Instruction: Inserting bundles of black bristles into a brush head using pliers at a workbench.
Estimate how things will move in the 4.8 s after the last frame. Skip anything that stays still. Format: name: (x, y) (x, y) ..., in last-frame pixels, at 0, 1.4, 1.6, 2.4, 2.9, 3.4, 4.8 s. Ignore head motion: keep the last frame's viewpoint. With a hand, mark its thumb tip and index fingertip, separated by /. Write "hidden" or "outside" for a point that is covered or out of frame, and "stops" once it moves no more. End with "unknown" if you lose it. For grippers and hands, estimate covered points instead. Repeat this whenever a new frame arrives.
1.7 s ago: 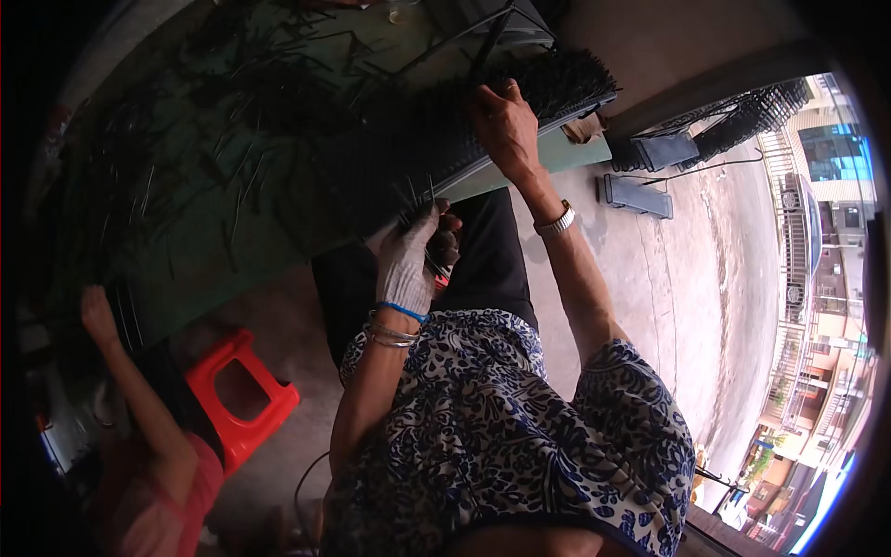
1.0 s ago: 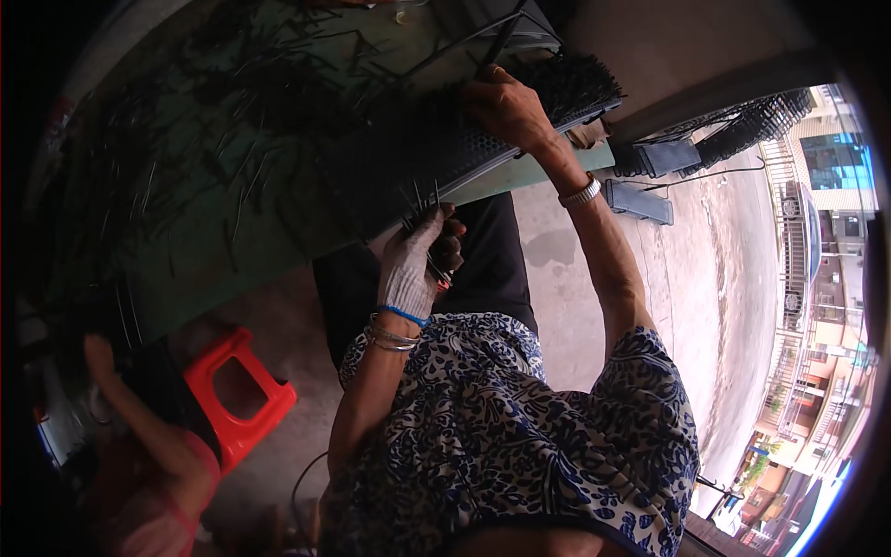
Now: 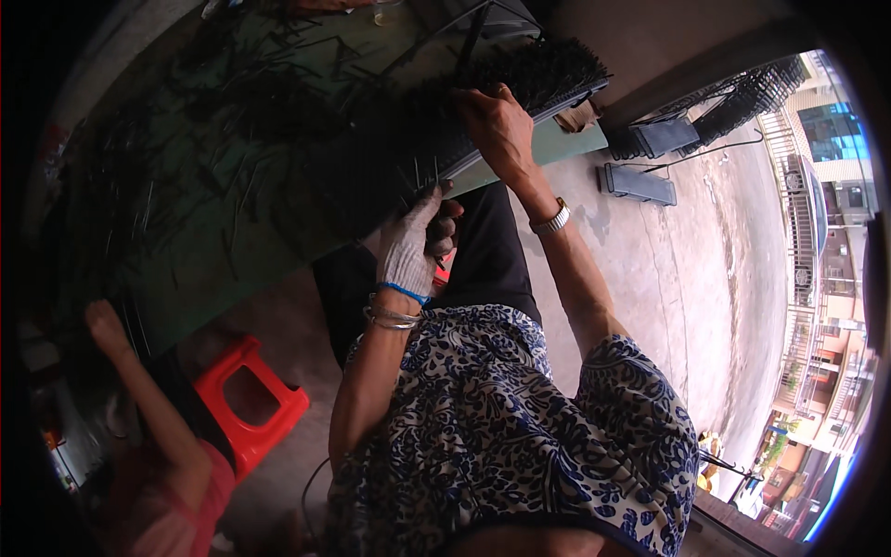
bundle of black bristles: (425, 195) (431, 193) (431, 193) (433, 194) (433, 218) (430, 218) (420, 217)
left hand: (436, 187)/(450, 188) (451, 187)/(461, 189) (450, 188)/(457, 188) (455, 188)/(468, 196) (440, 199)/(453, 202) (436, 199)/(450, 203) (423, 207)/(436, 206)
right hand: (464, 105)/(462, 95) (461, 162)/(455, 159) (467, 151)/(466, 154) (469, 169)/(464, 171) (499, 93)/(500, 93) (493, 94)/(497, 93) (469, 107)/(466, 97)

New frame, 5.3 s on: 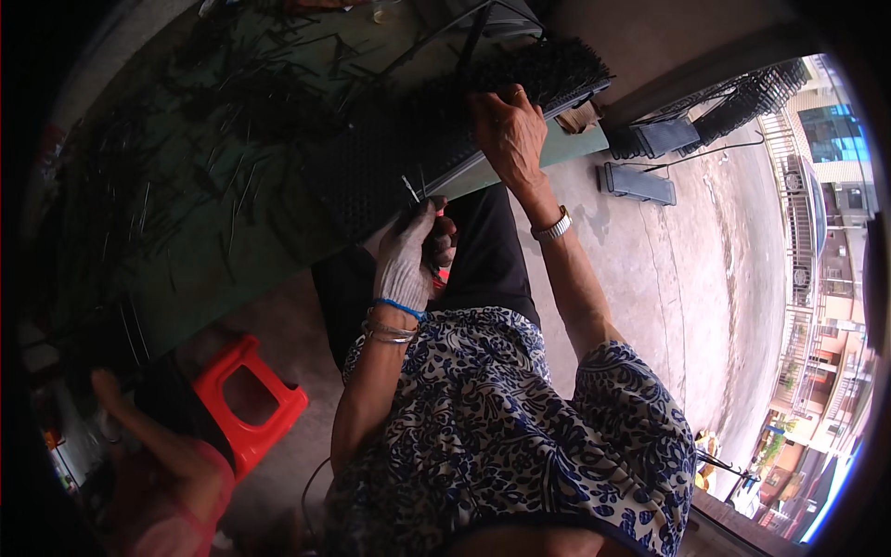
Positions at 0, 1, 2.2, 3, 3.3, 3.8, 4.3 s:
bundle of black bristles: (418, 206) (425, 201) stops
left hand: (429, 202)/(444, 204) (435, 203)/(451, 206) (439, 206)/(456, 208) (442, 207)/(458, 210) (446, 206)/(462, 209) (437, 207)/(456, 210) (436, 209)/(455, 212)
right hand: (477, 104)/(475, 97) (470, 95)/(476, 91) (470, 96)/(478, 93) (482, 104)/(486, 98) (491, 98)/(495, 94) (478, 110)/(477, 99) (469, 101)/(467, 90)

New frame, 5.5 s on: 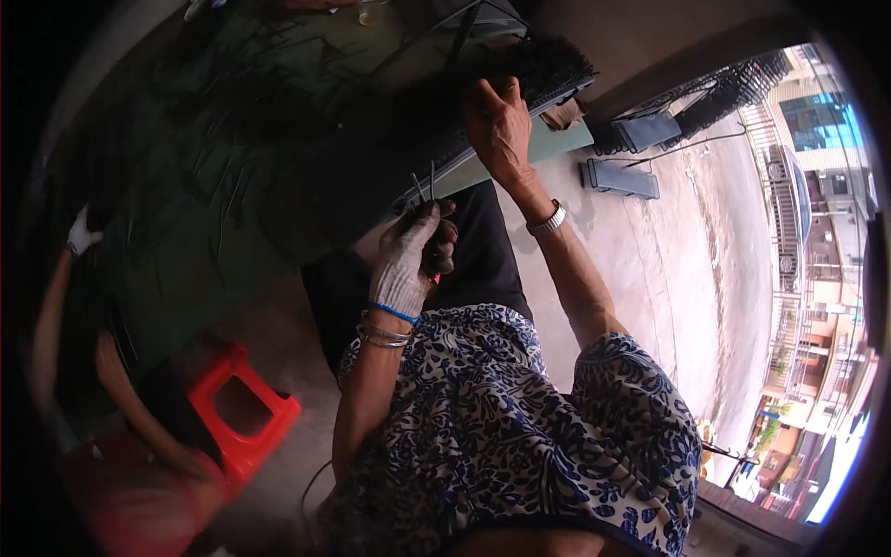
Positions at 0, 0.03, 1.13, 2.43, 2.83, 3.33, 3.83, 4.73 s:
bundle of black bristles: (423, 196) (424, 196) (493, 215) (429, 200) (436, 190) (448, 199) stops
single black bristle: hidden hidden hidden hidden hidden hidden (467, 203) (489, 205)
left hand: (435, 203)/(452, 209) (434, 204)/(450, 209) (492, 234)/(502, 239) (426, 196)/(440, 201) (440, 195)/(451, 199) (456, 194)/(468, 200) (459, 187)/(465, 203) (462, 196)/(463, 214)
right hand: (472, 102)/(476, 92) (472, 104)/(476, 94) (298, 331)/(281, 311) (503, 103)/(510, 101) (487, 108)/(491, 102) (469, 162)/(466, 162) (480, 146)/(479, 151) (480, 141)/(475, 157)

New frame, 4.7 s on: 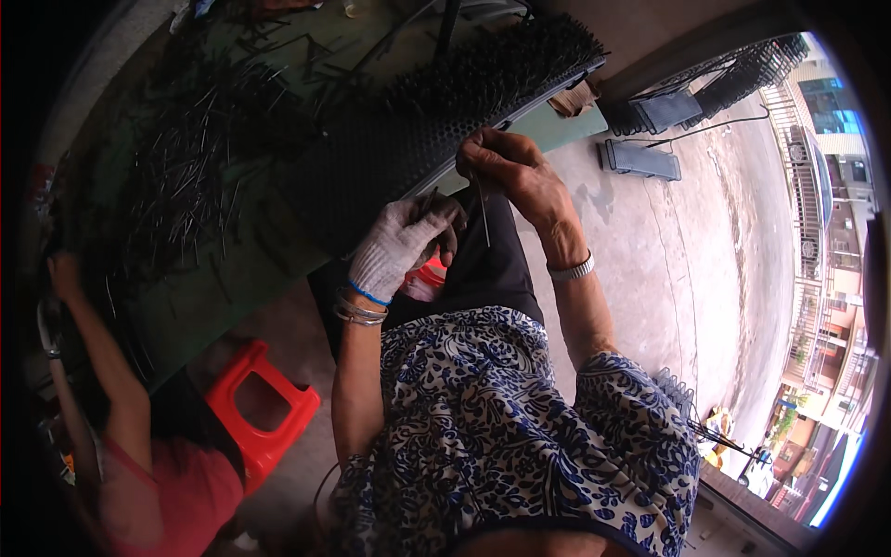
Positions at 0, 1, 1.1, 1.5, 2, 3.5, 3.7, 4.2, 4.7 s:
bundle of black bristles: (436, 209) (425, 201) (424, 203) (425, 198) (423, 211) (437, 197) (438, 195) (446, 191) (446, 198)
left hand: (453, 205)/(456, 222) (426, 202)/(445, 202) (426, 202)/(445, 202) (431, 199)/(451, 197) (423, 198)/(436, 201) (447, 201)/(459, 204) (446, 200)/(459, 200) (452, 200)/(469, 201) (456, 199)/(470, 197)
right hand: (469, 143)/(467, 158) (502, 90)/(501, 85) (499, 92)/(500, 88) (471, 119)/(476, 111) (519, 103)/(523, 101) (519, 137)/(516, 133) (530, 106)/(530, 101) (492, 114)/(490, 107) (475, 167)/(470, 157)

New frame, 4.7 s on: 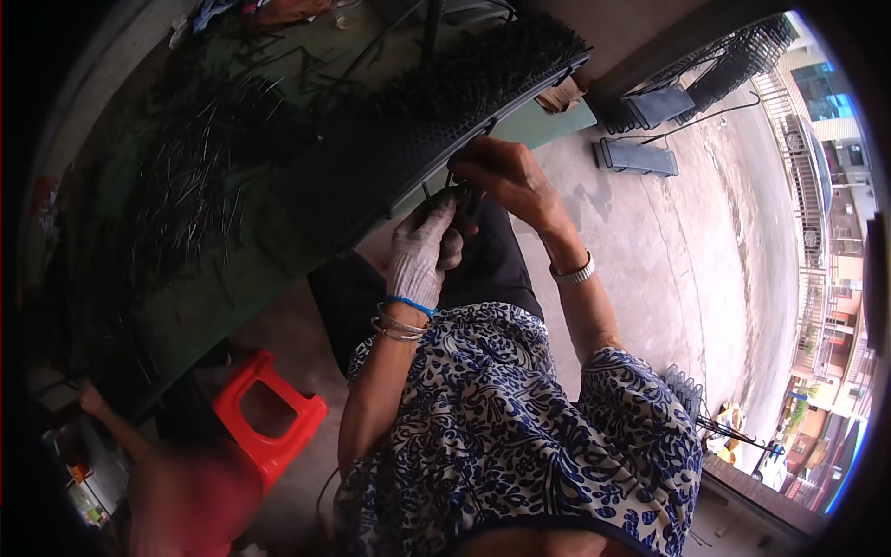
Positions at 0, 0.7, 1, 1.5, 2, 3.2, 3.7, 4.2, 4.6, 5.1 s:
left hand: (445, 195)/(460, 193) (430, 192)/(449, 197) (433, 192)/(450, 196) (410, 201)/(437, 207) (374, 229)/(408, 239) (331, 248)/(361, 254) (270, 254)/(291, 236) (234, 193)/(244, 200) (236, 159)/(245, 170) (231, 136)/(243, 147)
right hand: (462, 162)/(457, 154) (439, 105)/(439, 97) (440, 139)/(439, 128) (463, 90)/(468, 89) (450, 86)/(457, 85) (441, 96)/(443, 91) (384, 84)/(388, 72) (315, 132)/(331, 121) (280, 122)/(299, 109) (271, 115)/(282, 111)

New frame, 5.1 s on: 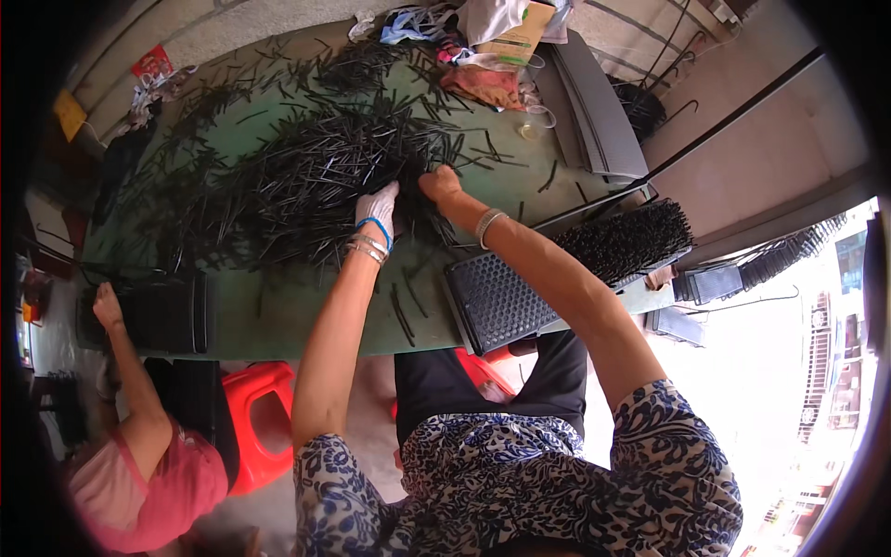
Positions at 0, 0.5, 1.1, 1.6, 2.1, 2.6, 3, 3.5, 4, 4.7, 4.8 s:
bundle of black bristles: hidden (386, 183) (375, 183) (376, 189) (339, 211) (330, 236) (324, 254) (333, 238) (361, 261) stops
left hand: (377, 187)/(377, 201) (369, 201)/(370, 200) (358, 161)/(373, 160) (352, 167)/(369, 167) (323, 181)/(325, 186) (314, 208)/(303, 207) (312, 227)/(303, 221) (356, 242)/(360, 226) (387, 265)/(361, 252) (368, 246)/(374, 241) (367, 246)/(372, 240)
right hand: (406, 183)/(414, 183) (375, 189)/(381, 192) (382, 156)/(379, 152) (398, 197)/(397, 203) (390, 266)/(392, 267) (380, 337)/(357, 286) (387, 300)/(348, 280) (317, 284)/(336, 203) (348, 254)/(359, 252) (385, 189)/(380, 202) (379, 200)/(377, 211)

